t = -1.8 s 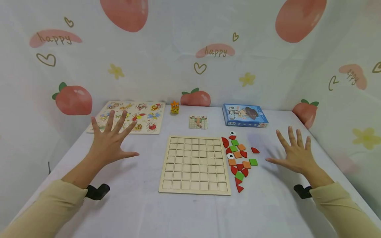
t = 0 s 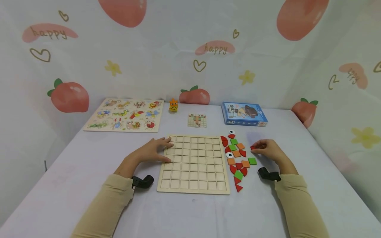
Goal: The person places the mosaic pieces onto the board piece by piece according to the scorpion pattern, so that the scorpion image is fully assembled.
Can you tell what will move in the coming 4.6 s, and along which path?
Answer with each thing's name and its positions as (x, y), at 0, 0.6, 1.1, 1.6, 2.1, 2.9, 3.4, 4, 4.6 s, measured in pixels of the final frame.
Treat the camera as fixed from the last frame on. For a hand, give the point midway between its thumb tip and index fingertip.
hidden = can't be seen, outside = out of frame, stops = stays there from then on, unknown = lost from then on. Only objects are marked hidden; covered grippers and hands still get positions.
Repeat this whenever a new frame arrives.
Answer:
red quarter-circle mosaic piece: (254, 147) (249, 145) (228, 136) (212, 137) (209, 141) stops
right hand: (251, 149) (246, 145) (228, 136) (213, 135) (207, 139) (207, 140) (214, 136) (222, 139) (221, 140)

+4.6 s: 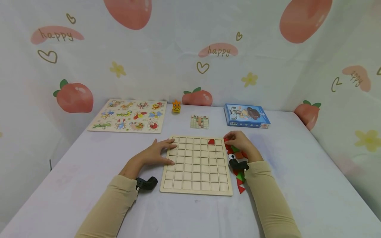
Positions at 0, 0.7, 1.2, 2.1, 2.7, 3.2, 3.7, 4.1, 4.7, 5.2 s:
red quarter-circle mosaic piece: (226, 140) (224, 143) (218, 148) stops
green square mosaic piece: (236, 144) (236, 144) (236, 144) (236, 144) (236, 144) (236, 144) (237, 144) (236, 143) (233, 140) (218, 142)
right hand: (224, 141) (222, 142) (217, 147) (218, 146) (233, 143) (236, 144) (237, 144) (237, 144) (233, 139) (218, 141)

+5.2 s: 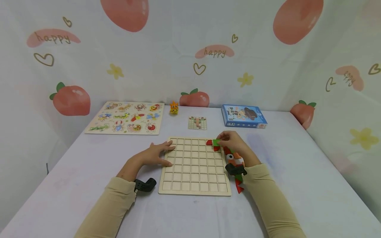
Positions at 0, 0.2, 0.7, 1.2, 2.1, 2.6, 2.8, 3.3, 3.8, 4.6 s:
green square mosaic piece: (216, 143) (212, 145) (209, 148) stops
red quarter-circle mosaic piece: (226, 149) (226, 149) (226, 149) (226, 149) (226, 149) (226, 149) (226, 147) (226, 147) (225, 146) (212, 145)
right hand: (216, 142) (213, 144) (210, 147) (213, 146) (227, 140) (223, 147) (223, 147) (223, 148) (223, 146) (212, 144)

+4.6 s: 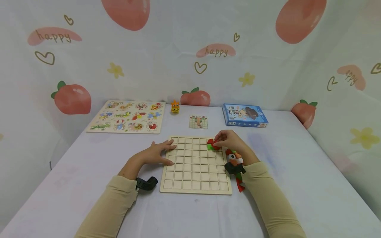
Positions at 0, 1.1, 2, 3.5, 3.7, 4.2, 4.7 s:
red quarter-circle mosaic piece: (213, 144) (203, 147) stops
right hand: (213, 143) (200, 146) (206, 144) (242, 149) stops

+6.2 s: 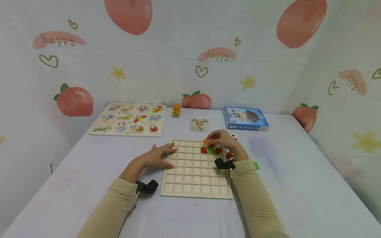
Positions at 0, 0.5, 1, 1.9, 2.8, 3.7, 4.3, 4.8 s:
orange square mosaic piece: (207, 142) (197, 147) (196, 149) stops
right hand: (206, 142) (196, 145) (195, 149) (197, 148) (226, 145) (234, 140) stops

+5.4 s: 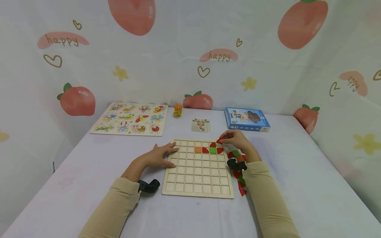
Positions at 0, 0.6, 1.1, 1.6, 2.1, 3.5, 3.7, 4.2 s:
red quarter-circle mosaic piece: (219, 141) (197, 145) (191, 149) stops
right hand: (219, 140) (195, 144) (189, 147) (189, 148) (190, 148) (232, 148) (234, 149) (235, 154)

